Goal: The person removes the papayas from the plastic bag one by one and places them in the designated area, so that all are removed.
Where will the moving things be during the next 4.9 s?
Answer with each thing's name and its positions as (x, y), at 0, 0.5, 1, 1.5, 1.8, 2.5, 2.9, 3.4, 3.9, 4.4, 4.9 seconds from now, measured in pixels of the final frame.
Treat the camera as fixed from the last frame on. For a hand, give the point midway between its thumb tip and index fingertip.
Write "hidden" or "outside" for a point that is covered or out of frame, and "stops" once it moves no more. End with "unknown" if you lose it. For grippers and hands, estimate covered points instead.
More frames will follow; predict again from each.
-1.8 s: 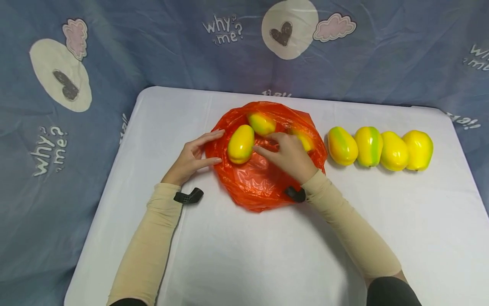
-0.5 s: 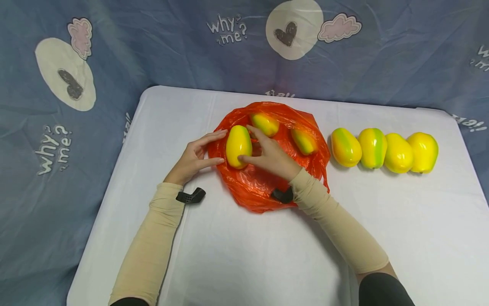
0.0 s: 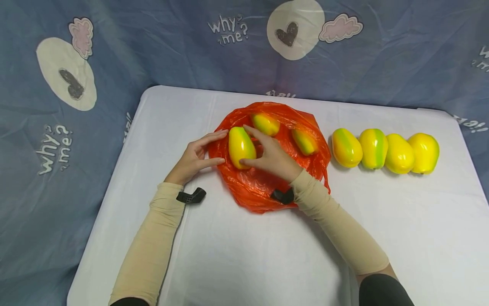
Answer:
yellow-green papaya: (241, 148) (247, 146) (253, 147) (260, 146) (268, 144) (294, 139) (308, 142) (325, 149) (341, 160) (343, 170) (349, 178)
right hand: (234, 143) (240, 145) (247, 145) (255, 145) (262, 144) (289, 139) (304, 142) (321, 149) (337, 161) (339, 171) (344, 179)

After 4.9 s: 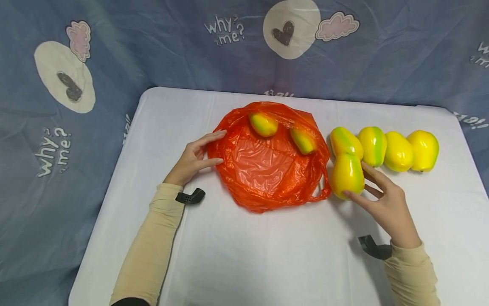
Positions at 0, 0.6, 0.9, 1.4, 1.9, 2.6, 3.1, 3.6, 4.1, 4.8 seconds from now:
yellow-green papaya: (348, 177) (351, 187) (354, 188) stops
right hand: (343, 177) (346, 188) (349, 189) (354, 187) (355, 187) (357, 185) (363, 178) (354, 162) (325, 145) (285, 138)

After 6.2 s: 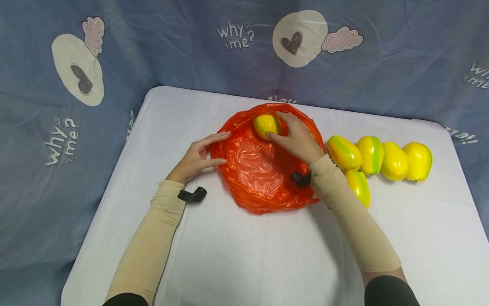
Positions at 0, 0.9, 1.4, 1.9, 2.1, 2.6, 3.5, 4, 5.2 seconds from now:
yellow-green papaya: (267, 127) (265, 122) (266, 126) (264, 130) (264, 131) (265, 133) (272, 141) (280, 143) (319, 146)
right hand: (262, 123) (255, 121) (257, 126) (255, 129) (255, 129) (256, 131) (262, 140) (273, 144) (314, 147)

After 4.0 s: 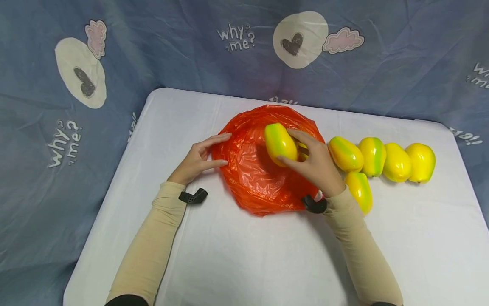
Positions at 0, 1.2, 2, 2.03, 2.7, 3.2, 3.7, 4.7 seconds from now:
yellow-green papaya: (281, 144) (320, 148) (353, 154) (355, 154) (380, 165) (392, 176) (391, 187) (385, 197)
right hand: (273, 145) (315, 148) (349, 155) (350, 155) (378, 168) (390, 178) (389, 189) (380, 196)

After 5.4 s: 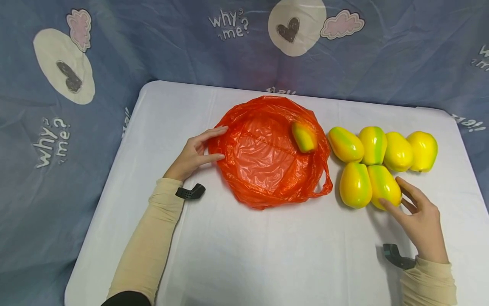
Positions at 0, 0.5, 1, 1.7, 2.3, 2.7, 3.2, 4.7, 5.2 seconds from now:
yellow-green papaya: (304, 137) (304, 137) (304, 137) (304, 137) (304, 137) (304, 137) (302, 135) (301, 130) (294, 131)
right hand: (381, 188) (383, 187) (389, 177) (353, 162) (305, 155) (281, 145) (279, 139) (287, 132) (283, 132)

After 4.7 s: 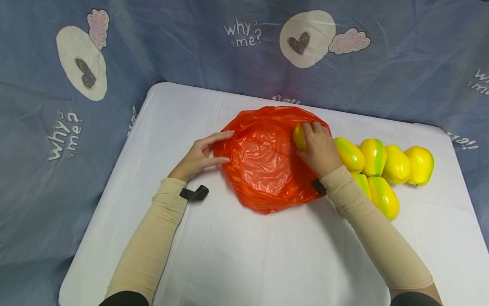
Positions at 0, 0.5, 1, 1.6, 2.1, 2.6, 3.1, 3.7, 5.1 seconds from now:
yellow-green papaya: (304, 138) (298, 139) (298, 140) (291, 144) (291, 148) (301, 148) (320, 148) (340, 152) (406, 174)
right hand: (292, 139) (288, 139) (289, 140) (282, 143) (282, 146) (294, 147) (314, 146) (335, 152) (403, 175)

